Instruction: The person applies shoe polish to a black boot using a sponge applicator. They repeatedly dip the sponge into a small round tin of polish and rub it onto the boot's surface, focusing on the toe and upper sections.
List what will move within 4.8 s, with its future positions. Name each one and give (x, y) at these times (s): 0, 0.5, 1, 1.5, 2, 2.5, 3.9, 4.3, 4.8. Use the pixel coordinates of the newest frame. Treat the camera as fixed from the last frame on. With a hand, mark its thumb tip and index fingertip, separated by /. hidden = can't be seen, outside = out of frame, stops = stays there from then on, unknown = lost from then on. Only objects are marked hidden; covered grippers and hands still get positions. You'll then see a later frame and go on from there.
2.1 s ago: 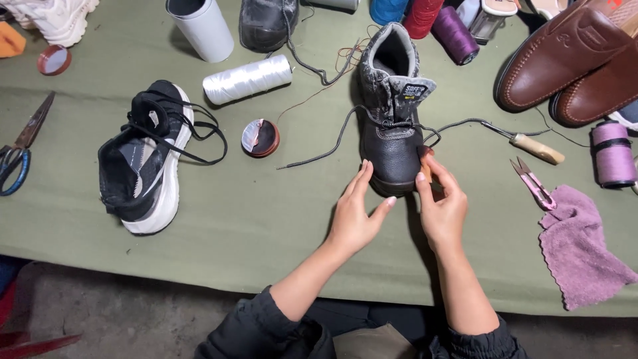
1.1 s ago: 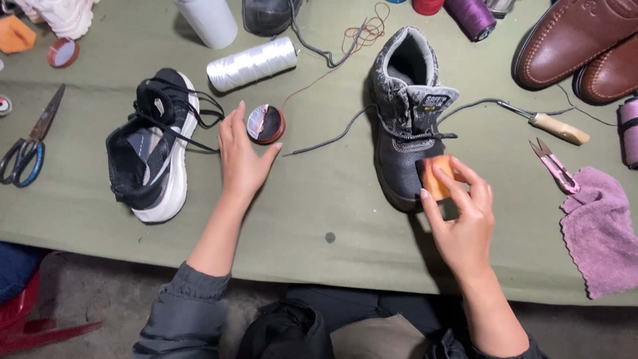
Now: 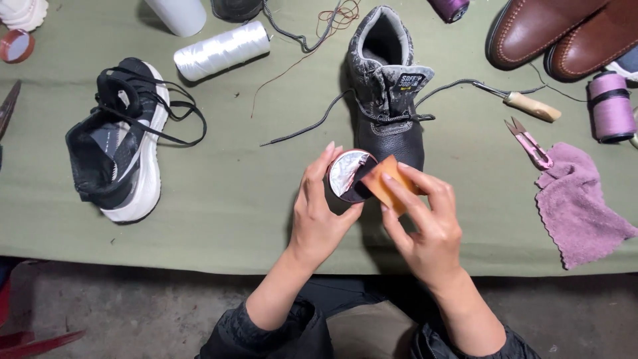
small round shoe polish tin: (353, 176) (354, 175) (353, 175) (355, 177) (364, 181) (359, 184) (350, 179) (349, 177) (353, 183)
orange sponge applicator with polish stain: (389, 183) (388, 180) (387, 180) (372, 185) (373, 195) (388, 182) (379, 175) (365, 191) (368, 192)
left hand: (360, 193)/(329, 145) (360, 192)/(332, 147) (360, 190)/(329, 147) (356, 192)/(332, 149) (363, 191)/(348, 159) (368, 203)/(330, 150) (360, 198)/(326, 145) (350, 189)/(331, 149) (351, 205)/(328, 144)
right hand: (388, 199)/(386, 177) (383, 194)/(380, 171) (379, 190)/(374, 166) (367, 198)/(361, 188) (365, 200)/(363, 191) (387, 189)/(384, 177) (371, 185)/(371, 182) (361, 194)/(358, 195) (362, 203)/(358, 203)

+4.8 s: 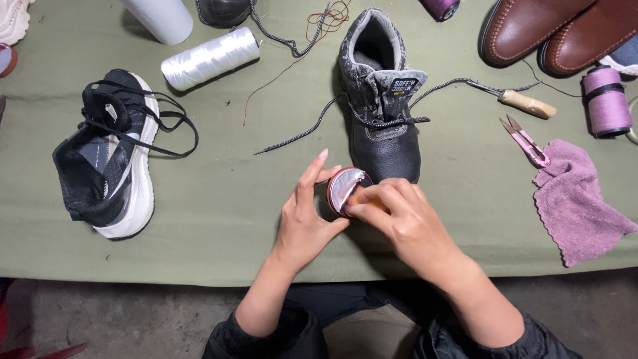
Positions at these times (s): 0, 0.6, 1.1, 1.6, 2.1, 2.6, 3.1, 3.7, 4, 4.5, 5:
small round shoe polish tin: (350, 191) (347, 192) (346, 194) (345, 195) (340, 197) (340, 197) (340, 198) (342, 199) (344, 197) (344, 200) (335, 195)
orange sponge applicator with polish stain: (365, 200) (372, 191) (376, 194) (362, 198) (369, 198) (355, 204) (369, 197) (383, 194) (373, 201) (372, 198) (420, 175)
left hand: (349, 212)/(322, 153) (355, 217)/(315, 151) (354, 219)/(311, 150) (350, 224)/(304, 150) (352, 223)/(299, 150) (350, 225)/(298, 151) (352, 227)/(297, 151) (355, 228)/(304, 151) (357, 226)/(304, 150) (355, 230)/(307, 151) (343, 224)/(290, 147)
right hand: (360, 212)/(355, 212) (377, 206)/(367, 205) (380, 214)/(364, 206) (365, 224)/(352, 215) (373, 220)/(360, 211) (364, 220)/(351, 214) (367, 218)/(357, 210) (389, 208)/(373, 201) (383, 215)/(367, 207) (372, 212)/(359, 208) (441, 190)/(428, 183)

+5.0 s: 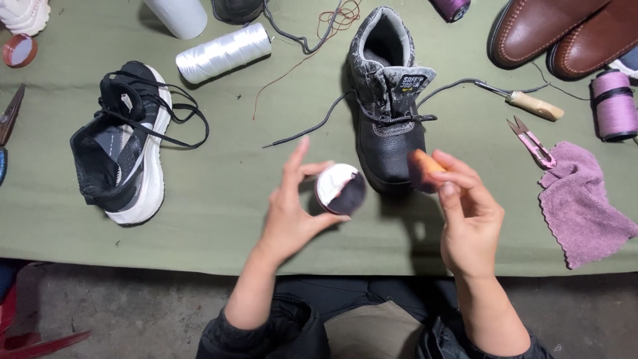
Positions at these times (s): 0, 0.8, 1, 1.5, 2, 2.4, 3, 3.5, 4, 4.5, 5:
small round shoe polish tin: (341, 188) (231, 149) stops
orange sponge applicator with polish stain: (426, 171) (446, 182) (446, 180) (414, 151) (400, 149) (400, 154) (400, 160) (402, 153) (403, 158) (402, 147) (404, 144)
left hand: (348, 217)/(299, 140) (336, 187)/(306, 116) (389, 162)/(366, 78) (367, 76)/(366, 47) (370, 81)/(366, 49) stops
right hand: (446, 185)/(433, 179) (465, 187)/(456, 164) (450, 189)/(455, 164) (406, 171)/(409, 150) (392, 166)/(389, 145) (397, 167)/(390, 148) (397, 174)/(391, 156) (394, 163)/(391, 148) (391, 167)/(399, 151) (402, 149)/(400, 146) (403, 146)/(401, 145)

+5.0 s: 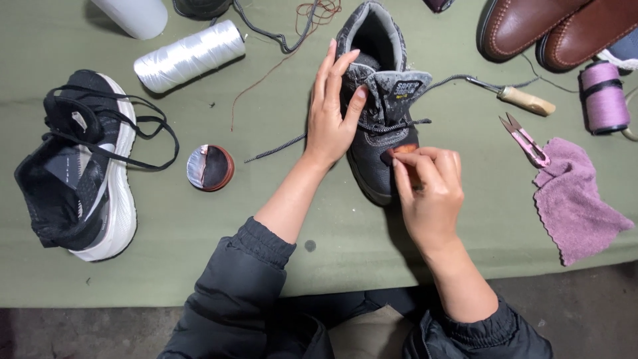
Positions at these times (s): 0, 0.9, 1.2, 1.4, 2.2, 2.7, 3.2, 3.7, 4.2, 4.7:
orange sponge applicator with polish stain: (401, 156) (409, 154) (392, 152) (393, 163) (403, 162) (401, 157) (400, 147) (378, 157) (380, 155) (384, 155)
right hand: (400, 157)/(397, 157) (405, 158)/(402, 158) (385, 156)/(383, 156) (386, 168)/(384, 166) (400, 167)/(398, 165) (396, 164)/(394, 160) (395, 155)/(395, 154) (375, 165)/(374, 163) (373, 166)/(375, 160) (375, 164)/(381, 161)

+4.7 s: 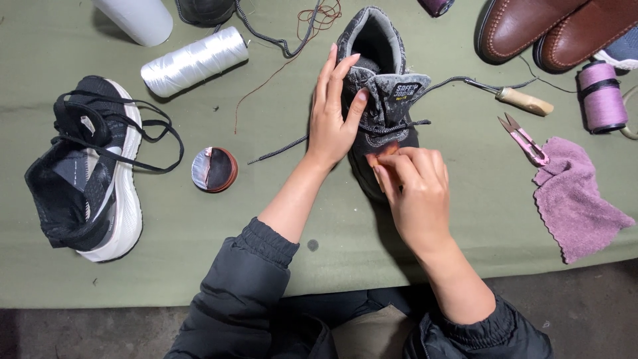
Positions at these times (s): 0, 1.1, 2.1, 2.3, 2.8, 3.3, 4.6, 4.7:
orange sponge applicator with polish stain: (384, 156) (388, 169) (386, 176) (388, 175) (395, 176) (380, 149) (374, 150) (429, 131)
right hand: (376, 164)/(382, 161) (383, 180)/(374, 166) (377, 185)/(377, 176) (379, 182)/(379, 174) (390, 187)/(386, 179) (375, 154)/(370, 151) (378, 151)/(372, 148) (427, 138)/(418, 135)

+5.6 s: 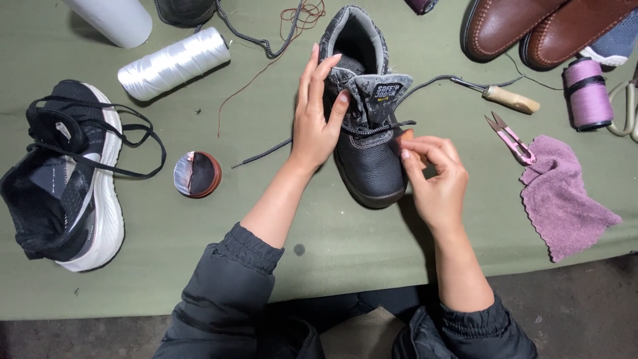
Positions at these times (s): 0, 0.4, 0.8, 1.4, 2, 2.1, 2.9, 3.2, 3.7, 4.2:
orange sponge applicator with polish stain: (405, 142) (402, 140) (401, 139) (399, 141) (356, 150) (351, 150) (398, 176) (403, 153) (403, 141) (409, 173)
right hand: (405, 150)/(402, 145) (402, 151)/(398, 147) (403, 150)/(398, 146) (398, 151)/(390, 148) (344, 164)/(342, 160) (341, 163)/(340, 163) (399, 186)/(393, 184) (407, 159)/(402, 155) (409, 152)/(404, 142) (412, 183)/(409, 171)

